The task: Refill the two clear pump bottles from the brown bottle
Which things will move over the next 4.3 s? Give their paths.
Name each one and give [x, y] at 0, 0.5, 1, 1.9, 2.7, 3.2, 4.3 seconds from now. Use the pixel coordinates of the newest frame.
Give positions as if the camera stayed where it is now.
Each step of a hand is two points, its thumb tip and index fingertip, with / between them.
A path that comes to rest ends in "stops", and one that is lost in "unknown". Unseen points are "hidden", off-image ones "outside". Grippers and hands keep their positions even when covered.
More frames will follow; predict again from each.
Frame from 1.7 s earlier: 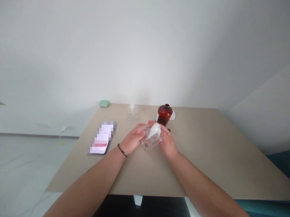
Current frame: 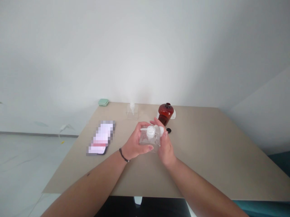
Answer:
clear pump bottle: [150, 136] [151, 131] [150, 134] [149, 130] [151, 134] [152, 137] [154, 138]
left hand: [154, 148]/[149, 126] [152, 137]/[146, 120] [153, 146]/[147, 126] [146, 129]/[146, 118] [147, 135]/[145, 117] [152, 146]/[148, 118] [153, 150]/[151, 125]
right hand: [165, 131]/[155, 120] [165, 130]/[160, 118] [166, 126]/[152, 120] [165, 123]/[154, 117] [164, 125]/[153, 119] [166, 123]/[151, 119] [161, 122]/[152, 120]

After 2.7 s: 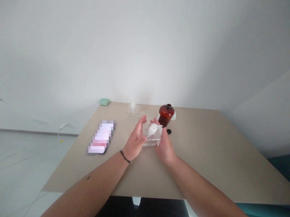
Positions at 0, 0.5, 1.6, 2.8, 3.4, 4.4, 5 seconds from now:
clear pump bottle: [151, 134] [152, 137] [154, 139] [154, 134] [155, 131] [148, 125] [153, 132]
left hand: [148, 135]/[146, 117] [151, 147]/[149, 119] [153, 150]/[151, 126] [153, 144]/[147, 123] [158, 144]/[144, 122] [152, 134]/[139, 117] [155, 144]/[144, 123]
right hand: [164, 126]/[153, 119] [167, 124]/[151, 120] [161, 123]/[152, 120] [160, 122]/[156, 121] [152, 127]/[147, 124] [157, 127]/[153, 125] [159, 124]/[151, 124]

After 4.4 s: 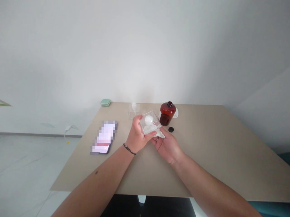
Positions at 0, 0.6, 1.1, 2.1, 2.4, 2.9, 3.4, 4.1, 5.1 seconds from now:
clear pump bottle: [150, 124] [155, 131] [151, 129] [152, 131] [151, 136] [149, 114] [147, 110] stops
white tissue: [159, 134] [161, 132] [159, 139] [177, 136] [175, 134] [169, 109] hidden hidden hidden
left hand: [154, 133]/[141, 116] [158, 143]/[145, 122] [154, 139]/[143, 119] [153, 139]/[143, 117] [151, 139]/[144, 116] [133, 120]/[131, 115] [146, 131]/[143, 136] [147, 132]/[143, 137] [140, 124]/[141, 122]
right hand: [159, 125]/[155, 123] [161, 122]/[153, 122] [154, 127]/[150, 127] [161, 121]/[157, 115] [155, 130]/[146, 129] [153, 107]/[148, 106] [149, 105]/[144, 104] [149, 106]/[144, 105] [148, 106]/[143, 108]

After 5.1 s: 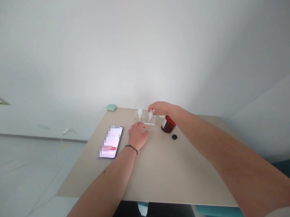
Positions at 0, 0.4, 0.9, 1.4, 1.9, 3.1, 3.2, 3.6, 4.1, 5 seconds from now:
brown bottle: [169, 124] [169, 124] [169, 124] [169, 124] [169, 124] [169, 124] [169, 124] [169, 124] [172, 123] [166, 132]
white tissue: hidden [192, 100] [188, 130] [188, 130] [189, 129] [195, 129] stops
left hand: [145, 131]/[146, 128] [144, 131]/[146, 129] [144, 132]/[145, 129] [142, 129]/[143, 125] [141, 127]/[135, 118] [144, 120]/[134, 107] [144, 120]/[133, 107] [151, 124]/[144, 111] [169, 139]/[164, 122] [172, 142]/[161, 122]
right hand: [154, 114]/[149, 115] [179, 90]/[178, 90] [188, 128]/[186, 123] [189, 126]/[188, 121] [193, 128]/[191, 125] [179, 129]/[176, 126] [178, 129]/[176, 126] [181, 125]/[181, 120] [168, 127]/[175, 116] [176, 129]/[172, 121]

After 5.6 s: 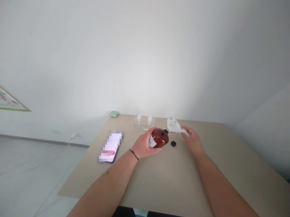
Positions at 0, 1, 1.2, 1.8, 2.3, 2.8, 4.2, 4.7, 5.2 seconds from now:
brown bottle: [159, 138] [156, 151] [156, 148] [159, 143] [159, 133] [154, 132] [168, 128] stops
white tissue: [185, 132] [163, 138] [170, 134] [174, 136] [171, 134] [192, 129] [191, 139] stops
left hand: [161, 150]/[158, 129] [163, 156]/[165, 138] [160, 152]/[164, 136] [165, 153]/[162, 132] [160, 139]/[154, 125] [159, 140]/[150, 123] [140, 127]/[138, 123] [140, 128]/[134, 120] [144, 126]/[131, 115]
right hand: [181, 132]/[180, 127] [170, 145]/[169, 153] [173, 145]/[170, 148] [172, 132]/[174, 129] [169, 130]/[174, 123] [191, 130]/[192, 126] [164, 133]/[174, 121] unknown

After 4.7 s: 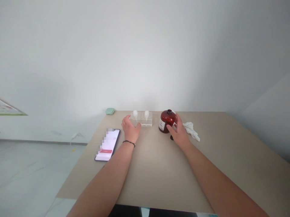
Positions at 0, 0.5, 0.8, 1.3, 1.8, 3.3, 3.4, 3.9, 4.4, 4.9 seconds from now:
clear pump bottle: [135, 118] [135, 118] [135, 118] [133, 118] [155, 136] [151, 140] stops
left hand: [137, 123]/[130, 115] [142, 121]/[128, 111] [141, 121]/[127, 111] [140, 122]/[124, 110] [157, 146]/[148, 124] [151, 147]/[156, 129] [153, 147]/[156, 128] [155, 149]/[157, 131] stops

